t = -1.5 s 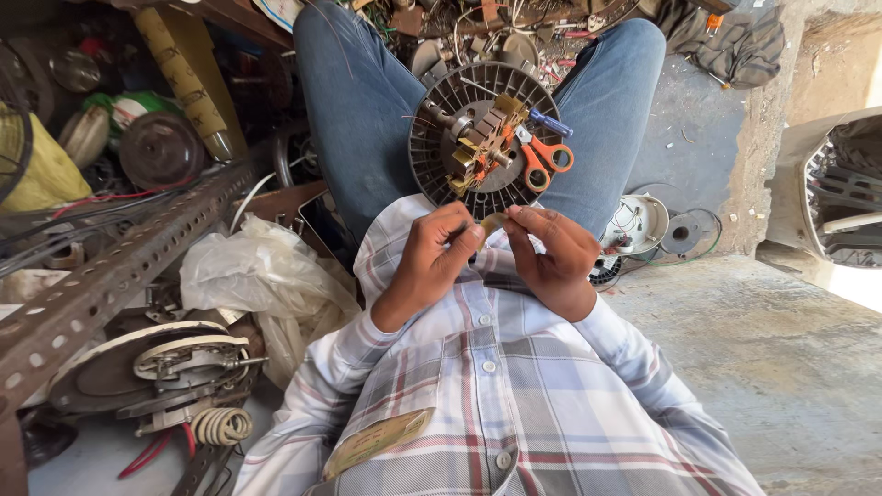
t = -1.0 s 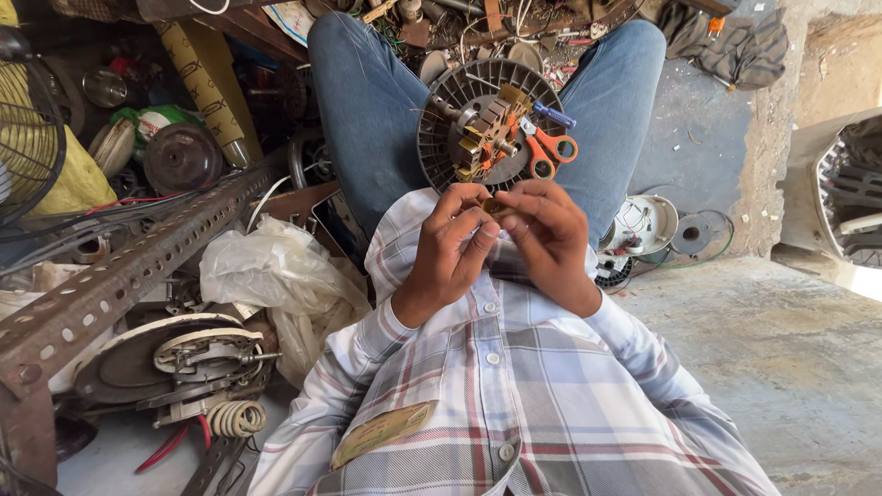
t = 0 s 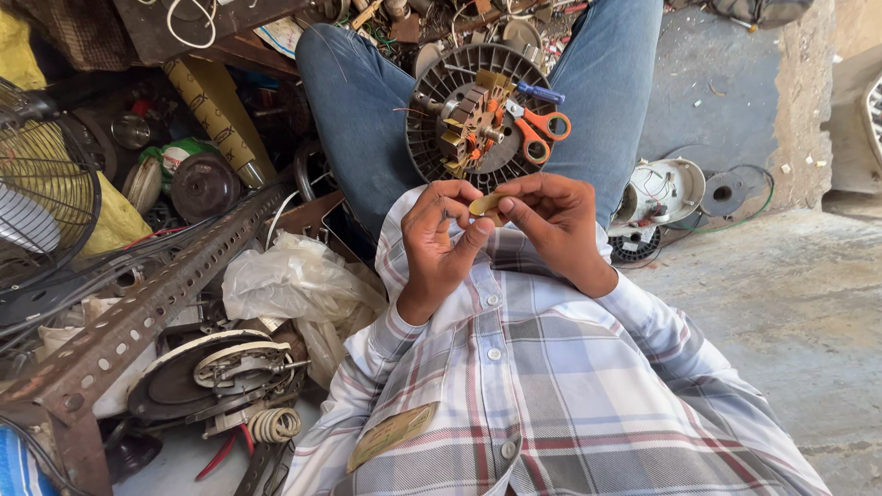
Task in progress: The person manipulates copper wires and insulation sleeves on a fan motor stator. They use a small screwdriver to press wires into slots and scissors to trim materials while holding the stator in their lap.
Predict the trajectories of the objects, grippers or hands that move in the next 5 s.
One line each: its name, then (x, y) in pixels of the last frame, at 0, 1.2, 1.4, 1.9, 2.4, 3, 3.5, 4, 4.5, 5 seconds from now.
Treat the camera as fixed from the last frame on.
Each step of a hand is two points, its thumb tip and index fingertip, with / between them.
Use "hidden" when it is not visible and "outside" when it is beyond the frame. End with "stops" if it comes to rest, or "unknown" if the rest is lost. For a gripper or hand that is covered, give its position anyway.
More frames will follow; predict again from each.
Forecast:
small amber insulation strip: (485, 204) (490, 208) (490, 208) (488, 213) (489, 213) (489, 215) (499, 215) (505, 213) stops
left hand: (489, 221)/(470, 224) (484, 212)/(462, 218) (483, 212)/(461, 219) (488, 221)/(457, 207) (488, 222)/(456, 203) (495, 215)/(471, 202) (502, 224)/(495, 211) (501, 220)/(500, 209) (503, 222)/(502, 212) (490, 210)/(490, 203)
right hand: (507, 203)/(501, 192) (499, 215)/(495, 204) (499, 213)/(494, 205) (505, 209)/(503, 204) (506, 208)/(505, 204) (503, 214)/(503, 203) (508, 206)/(512, 207) (510, 201)/(512, 201) (512, 207)/(516, 208) (499, 234)/(504, 235)

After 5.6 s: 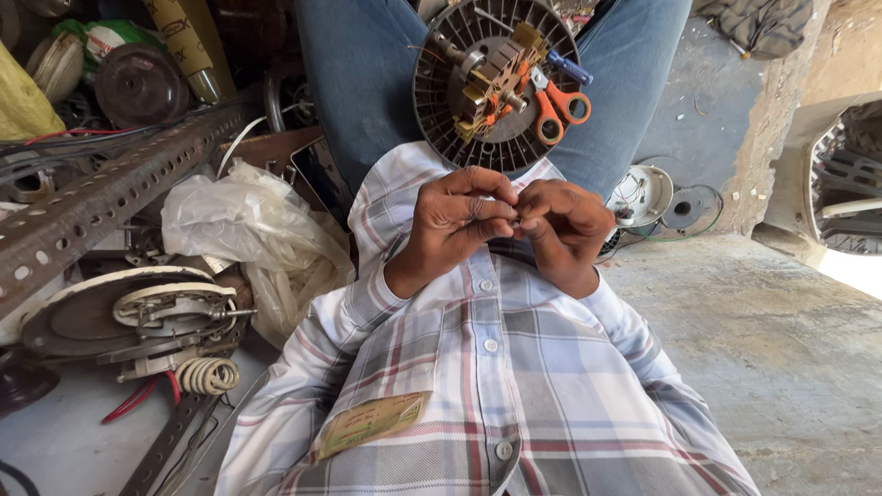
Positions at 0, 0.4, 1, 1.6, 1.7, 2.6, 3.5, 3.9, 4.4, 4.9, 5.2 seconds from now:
fan motor stator with shaft: (499, 80) (499, 80) (499, 80) (499, 80) (498, 90) (502, 93) (500, 97) (497, 93) (506, 112) (504, 96) (509, 97)
small amber insulation strip: (517, 220) (514, 216) (513, 191) (532, 88) (526, 79) hidden hidden hidden hidden hidden hidden
left hand: (511, 231)/(514, 217) (513, 226)/(516, 208) (514, 197)/(512, 176) (492, 128)/(441, 65) (504, 118)/(446, 38) (497, 123)/(468, 66) (488, 121)/(457, 58) (489, 122)/(455, 60) (491, 127)/(468, 59) (484, 108)/(458, 37) (487, 106)/(455, 33)
right hand: (521, 213)/(526, 215) (518, 211)/(524, 211) (518, 179)/(528, 180) (545, 90)/(548, 89) (538, 77)/(543, 76) (518, 72)/(552, 36) (527, 77)/(550, 64) (553, 75)/(555, 6) (527, 112)/(553, 49) (516, 104)/(551, 58) (511, 92)/(545, 38)

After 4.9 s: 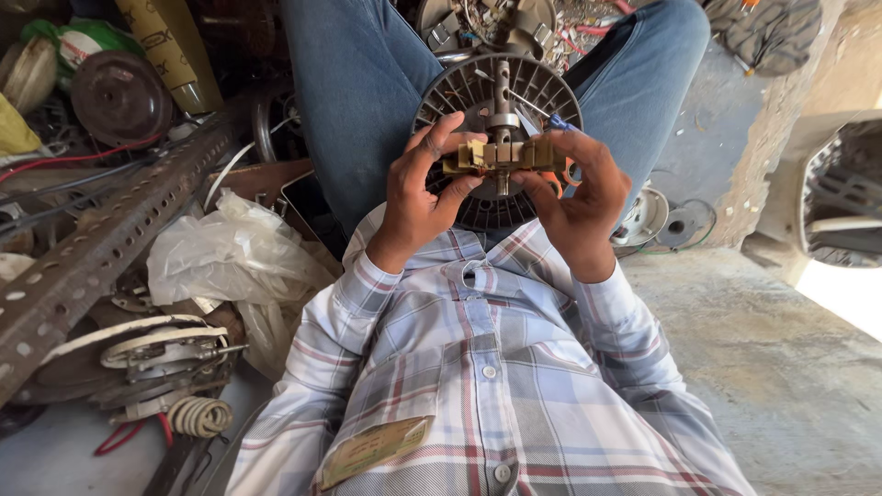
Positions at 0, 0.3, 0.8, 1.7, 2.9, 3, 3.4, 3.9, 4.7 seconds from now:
fan motor stator with shaft: (503, 156) (511, 154) (501, 134) (505, 143) (535, 171) (544, 177) (560, 192) (548, 193) (547, 199)
blue-handled screwdriver: (550, 117) (550, 117) (550, 117) (550, 117) (573, 249) (558, 248) (559, 248) (557, 251) (530, 238)
left hand: (483, 177)/(459, 114) (487, 177)/(456, 105) (506, 158)/(473, 71) (498, 167)/(468, 82) (493, 178)/(488, 128) (502, 171)/(513, 153) (501, 179)/(536, 174) (500, 174)/(525, 179) (512, 187)/(525, 191)
right hand: (515, 174)/(554, 137) (512, 170)/(550, 128) (510, 161)/(534, 114) (571, 120)/(581, 94) (587, 267)/(582, 243) (574, 270)/(565, 244) (569, 266)/(567, 237) (568, 273)/(564, 242) (547, 263)/(530, 222)

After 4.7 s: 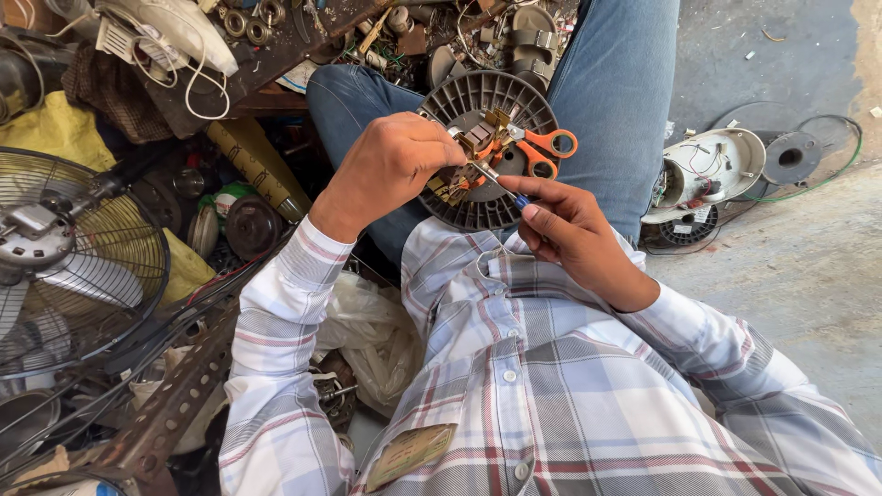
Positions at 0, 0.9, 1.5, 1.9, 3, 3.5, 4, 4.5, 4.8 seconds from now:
fan motor stator with shaft: (470, 152) (471, 154) (468, 167) (475, 156) (479, 150) (472, 154) (470, 137) stops
blue-handled screwdriver: (515, 197) (484, 192) (493, 183) (499, 176) hidden (495, 161) (484, 169) (485, 155) (487, 153)
right hand: (529, 211)/(504, 182) (485, 215)/(476, 194) (493, 197)/(495, 201) (498, 184)/(493, 153) (485, 195)/(494, 174) (503, 177)/(503, 180) (481, 194)/(488, 193) (487, 184)/(494, 192) (489, 182)/(503, 190)

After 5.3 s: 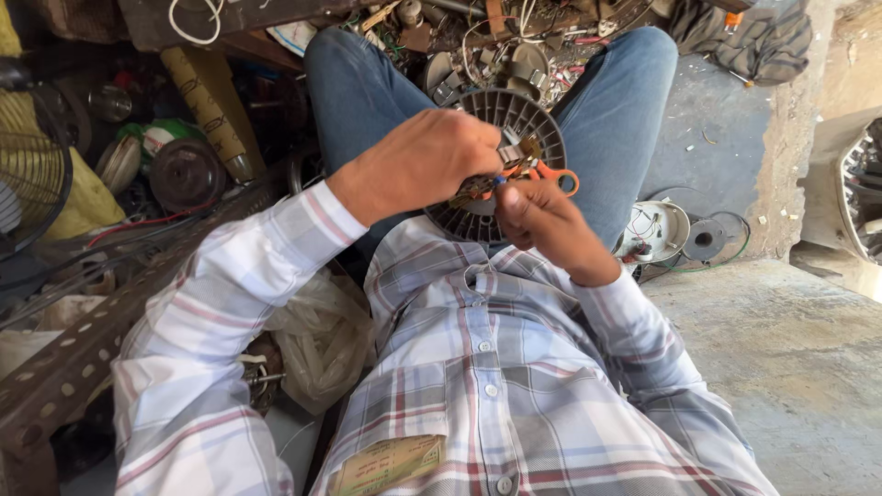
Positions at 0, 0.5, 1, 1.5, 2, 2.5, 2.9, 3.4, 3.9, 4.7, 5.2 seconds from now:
fan motor stator with shaft: (503, 163) (496, 167) (465, 162) (465, 162) (465, 162) (465, 162) (465, 162) (521, 174) (530, 175) (522, 173) (523, 169)
blue-handled screwdriver: (499, 180) (494, 186) (554, 244) (613, 169) (628, 143) (640, 122) (614, 160) (573, 219) (579, 237) (523, 201) (533, 201)
left hand: (485, 165)/(477, 170) (474, 159)/(472, 168) (392, 173)/(387, 151) (356, 291)/(355, 271) (364, 294)/(358, 283) (373, 289)/(366, 274) (357, 268)/(353, 259) (508, 176)/(530, 156) (516, 165)/(503, 167) (510, 174)/(500, 175) (509, 170)/(494, 172)
right hand: (513, 187)/(523, 221) (485, 223)/(497, 237) (561, 285)/(578, 285) (609, 194)/(608, 220) (639, 140)/(666, 110) (638, 130)/(639, 105) (643, 146)/(628, 136) (584, 233)/(576, 212) (579, 238)/(572, 209) (499, 234)/(514, 238) (535, 212)/(548, 221)

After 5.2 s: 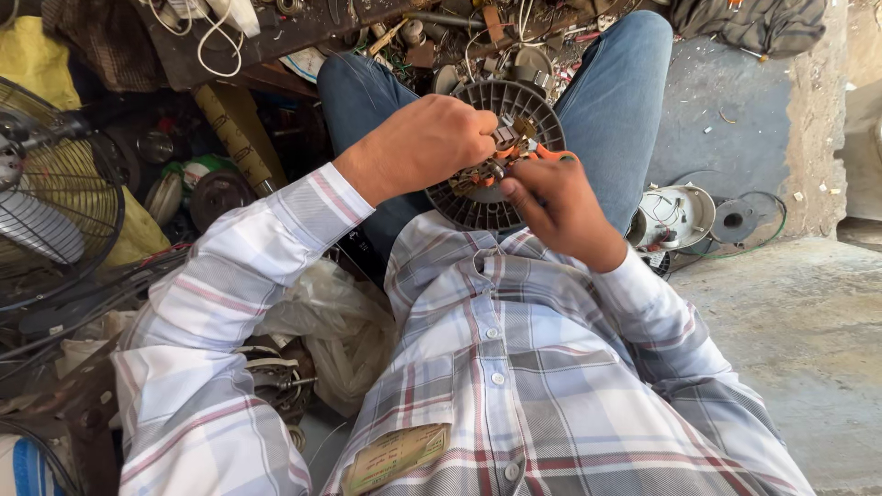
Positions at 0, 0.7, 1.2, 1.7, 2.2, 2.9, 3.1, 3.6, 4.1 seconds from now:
fan motor stator with shaft: (492, 149) (491, 149) (497, 155) (491, 149) (492, 145) (491, 149) (490, 146) (467, 124) (458, 129)
blue-handled screwdriver: (500, 175) (492, 182) (506, 177) (487, 178) (499, 169) (490, 167) (486, 170) (576, 172) (613, 59)
left hand: (477, 150)/(463, 154) (475, 148)/(462, 150) (474, 152)/(465, 154) (472, 145)/(462, 147) (470, 150)/(462, 154) (469, 149)/(456, 146) (467, 145)/(458, 148) (455, 143)/(463, 112) (474, 155)/(422, 108)
right hand: (502, 185)/(518, 193) (480, 215)/(496, 217) (502, 199)/(516, 199) (465, 203)/(481, 204) (496, 190)/(519, 192) (489, 187)/(505, 186) (480, 199)/(481, 190) (593, 187)/(596, 199) (649, 70)/(637, 76)

